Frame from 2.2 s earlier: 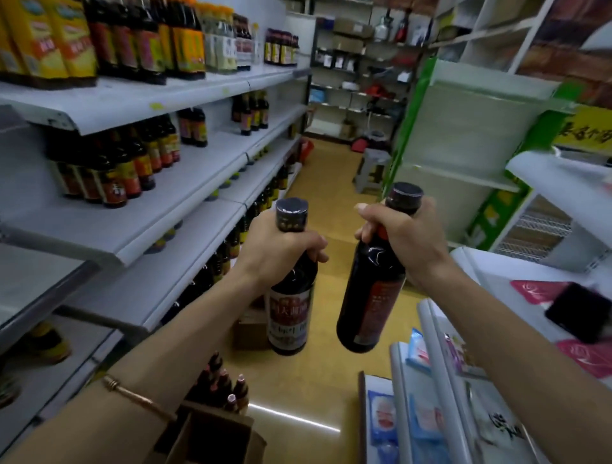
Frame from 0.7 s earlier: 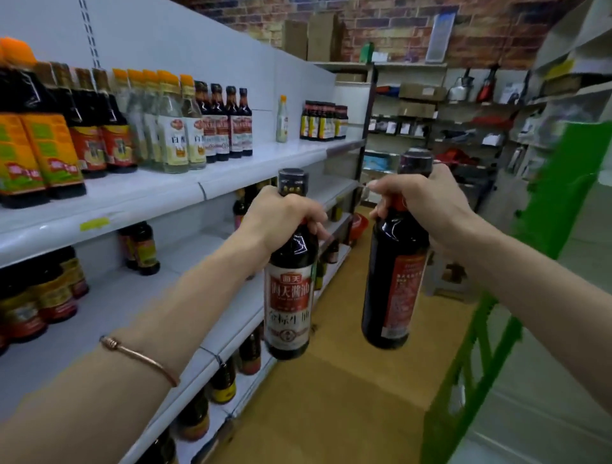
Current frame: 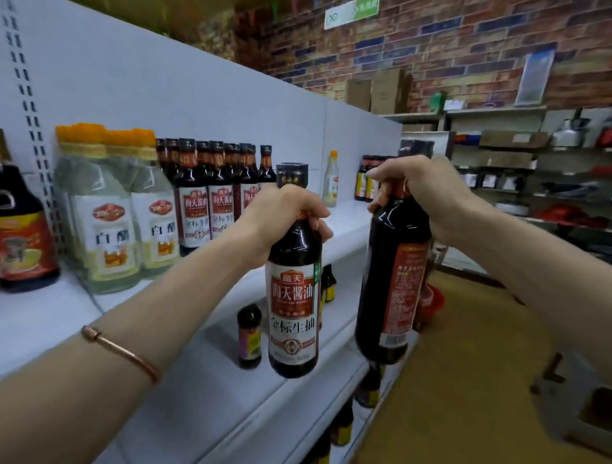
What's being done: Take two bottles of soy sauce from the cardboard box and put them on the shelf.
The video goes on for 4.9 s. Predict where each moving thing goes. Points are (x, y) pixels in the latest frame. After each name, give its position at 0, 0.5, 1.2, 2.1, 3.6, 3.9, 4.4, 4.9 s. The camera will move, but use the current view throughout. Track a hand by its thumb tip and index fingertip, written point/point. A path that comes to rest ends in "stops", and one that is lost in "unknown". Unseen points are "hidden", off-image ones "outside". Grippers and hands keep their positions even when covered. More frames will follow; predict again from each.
black-capped soy sauce bottle: (294, 277) (331, 184) (307, 189) (306, 190) (289, 191) (290, 191) (285, 191) (280, 190)
black-capped soy sauce bottle: (395, 260) (368, 181) (322, 189) (303, 188) (274, 189) (272, 189) (269, 188) (256, 186)
left hand: (323, 214)/(317, 227) (338, 153)/(337, 153) (308, 168)/(310, 170) (313, 216)/(293, 203) (295, 213)/(273, 209) (296, 212)/(274, 209) (291, 214)/(270, 213) (287, 213)/(266, 213)
right hand: (369, 172)/(381, 191) (351, 136)/(360, 141) (307, 159)/(314, 161) (305, 183)/(297, 177) (280, 220)/(275, 205) (283, 221)/(272, 210) (279, 220)/(270, 213) (263, 219)/(259, 210)

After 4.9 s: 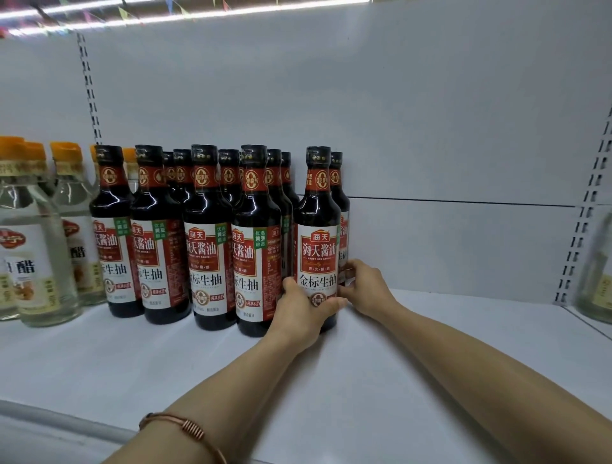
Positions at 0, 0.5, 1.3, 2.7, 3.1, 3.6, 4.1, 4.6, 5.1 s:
black-capped soy sauce bottle: (317, 241) (317, 240) (318, 240) outside hidden hidden hidden hidden hidden
left hand: (342, 296)/(302, 279) (344, 299)/(303, 274) (318, 306)/(302, 291) unknown

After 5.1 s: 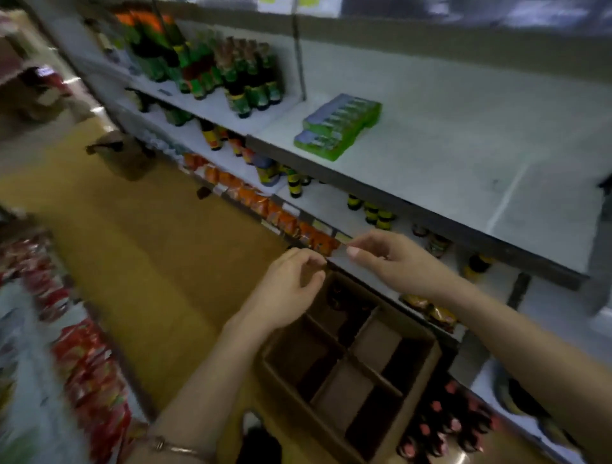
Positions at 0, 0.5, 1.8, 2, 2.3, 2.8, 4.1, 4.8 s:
black-capped soy sauce bottle: hidden hidden (337, 293) (336, 291) (331, 293) (337, 255) hidden hidden
black-capped soy sauce bottle: hidden hidden (360, 308) (358, 304) (352, 308) (372, 286) hidden hidden
left hand: (323, 269)/(328, 260) (323, 256)/(332, 254) (342, 298)/(342, 293) (345, 295)/(340, 293) (342, 293)/(338, 293) (357, 259)/(351, 260) unknown
right hand: (347, 247)/(344, 247) (345, 250)/(351, 254) (356, 302)/(367, 301) (357, 294)/(360, 298) (355, 298)/(353, 301) (381, 263)/(375, 277) unknown

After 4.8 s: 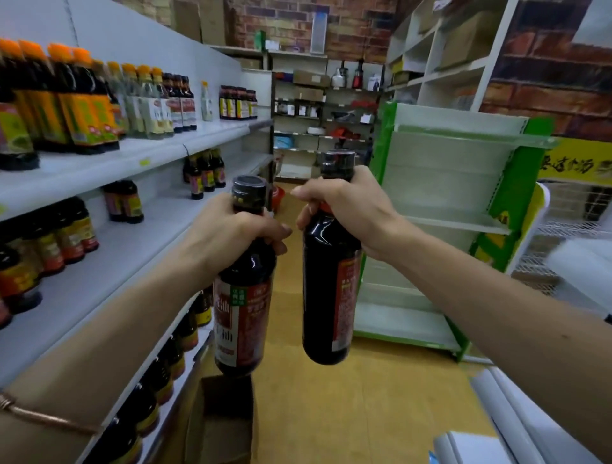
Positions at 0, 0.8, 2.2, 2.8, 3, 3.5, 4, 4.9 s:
black-capped soy sauce bottle: (244, 282) (302, 165) (249, 107) (223, 101) (215, 103) (209, 104) stops
black-capped soy sauce bottle: (332, 263) (336, 158) (261, 103) (233, 101) (227, 103) (215, 101) (216, 100) (205, 102)
left hand: (288, 228)/(278, 238) (311, 147)/(310, 147) (249, 94)/(251, 94) (222, 88)/(226, 89) (213, 91)/(216, 92) (209, 93)/(203, 91) (214, 110)/(205, 104) (217, 109)/(207, 107)
right hand: (296, 191)/(307, 210) (322, 132)/(329, 138) (252, 87)/(256, 89) (221, 86)/(225, 88) (212, 89)/(217, 90) (199, 89)/(201, 91) (209, 98)/(197, 93) (200, 117)/(190, 109)

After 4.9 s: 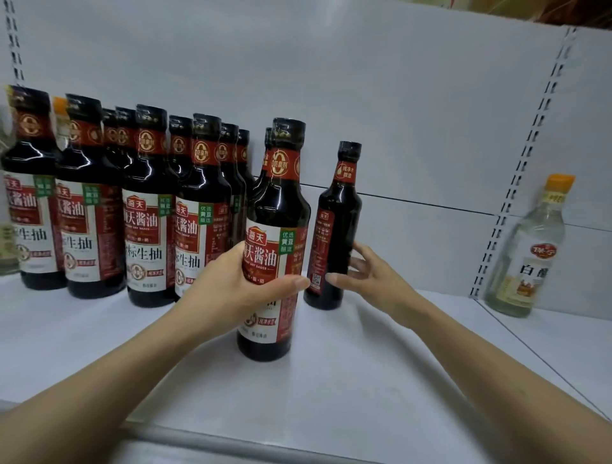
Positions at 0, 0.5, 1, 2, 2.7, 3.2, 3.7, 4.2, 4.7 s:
black-capped soy sauce bottle: (274, 247) (273, 246) (276, 245) (297, 241) (303, 239) (321, 234) (320, 232) (320, 230) (315, 227)
black-capped soy sauce bottle: (335, 230) (331, 230) (334, 234) (336, 219) (350, 205) (350, 205) (350, 205) hidden hidden
left hand: (307, 280)/(294, 250) (304, 281)/(293, 250) (305, 305)/(280, 251) (317, 308)/(290, 275) (318, 316)/(298, 279) (326, 302)/(315, 285) (325, 298)/(298, 278) (325, 295)/(299, 279) (298, 296)/(290, 288)
right hand: (326, 281)/(335, 242) (320, 291)/(341, 256) (307, 297)/(320, 269) (314, 275)/(335, 257) (322, 291)/(321, 274) (322, 278)/(325, 265) (303, 286)/(317, 250) (306, 289)/(322, 268) (303, 279)/(316, 265)

